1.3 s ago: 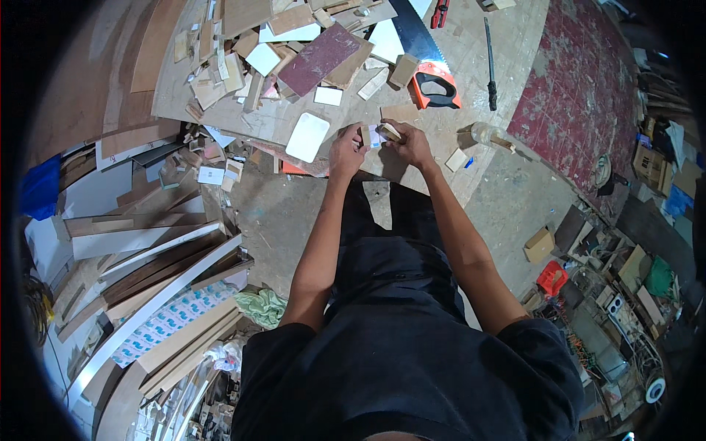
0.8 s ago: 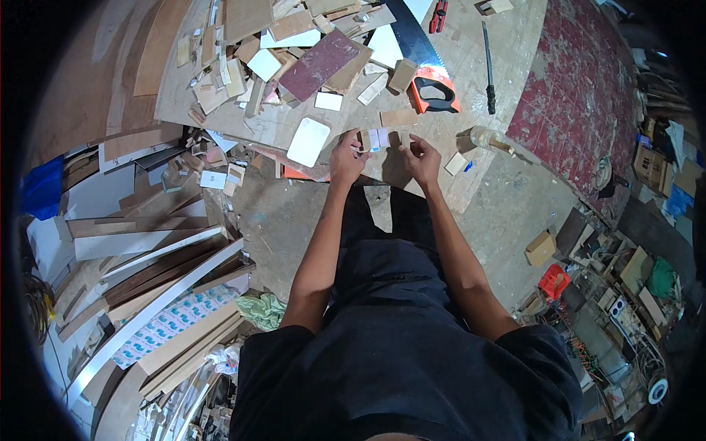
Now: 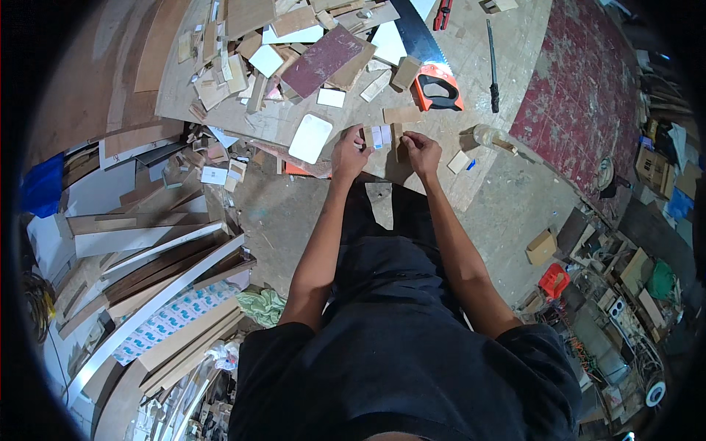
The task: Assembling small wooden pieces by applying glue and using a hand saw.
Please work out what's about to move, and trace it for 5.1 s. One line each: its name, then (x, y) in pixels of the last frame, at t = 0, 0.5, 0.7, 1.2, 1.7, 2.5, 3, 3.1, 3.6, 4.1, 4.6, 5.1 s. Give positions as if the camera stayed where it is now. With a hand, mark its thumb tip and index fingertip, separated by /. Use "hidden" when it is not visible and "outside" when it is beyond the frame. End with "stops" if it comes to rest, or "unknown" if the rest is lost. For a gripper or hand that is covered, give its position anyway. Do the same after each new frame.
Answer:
short wooden block: (367, 137) (357, 130) (360, 113) (363, 105) stops
small glue bottle with blue label: (361, 147) (351, 142) (351, 126) (364, 141) (360, 143) (365, 141) (371, 144) (371, 139) (378, 146) (368, 153) (348, 103) (357, 92)
left hand: (373, 151)/(361, 126) (364, 143)/(353, 119) (367, 127)/(355, 103) (375, 143)/(365, 123) (375, 142)/(367, 129) (376, 140)/(369, 128) (387, 143)/(372, 128) (386, 145)/(371, 129) (373, 155)/(364, 140) (369, 154)/(366, 150) (342, 112)/(336, 107) (381, 181)/(375, 179)
right hand: (405, 137)/(408, 132) (397, 147)/(401, 133) (397, 148)/(401, 132) (393, 150)/(403, 133) (395, 150)/(401, 137) (401, 147)/(402, 134) (401, 146)/(403, 134) (399, 148)/(402, 135) (396, 160)/(403, 138) (409, 175)/(414, 154) (444, 196)/(447, 193) (476, 146)/(491, 128)

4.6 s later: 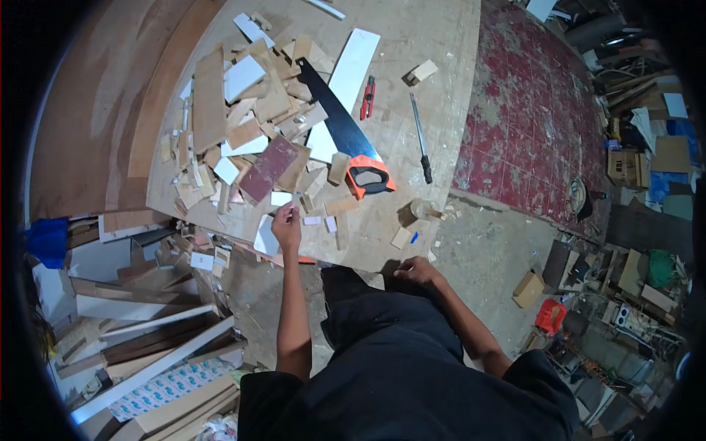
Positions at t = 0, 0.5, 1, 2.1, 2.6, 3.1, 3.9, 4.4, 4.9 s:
round-topped wooden assembly: (420, 208) (421, 210) (412, 138) (392, 124) stops
left hand: (294, 210)/(289, 205) (335, 266)/(331, 265) (332, 278)/(326, 275) (305, 279)/(302, 276) (337, 234)/(326, 234) (346, 226)/(332, 228) (348, 232)/(331, 225) (319, 239)/(307, 230) (332, 237)/(318, 227)
right hand: (395, 271)/(400, 267) (416, 220)/(429, 199) (410, 145)/(420, 132) (313, 133)/(314, 131) (316, 137)/(314, 135) (311, 134)/(313, 136) (310, 130)/(311, 123) (337, 135)/(353, 130) (377, 200)/(388, 184)

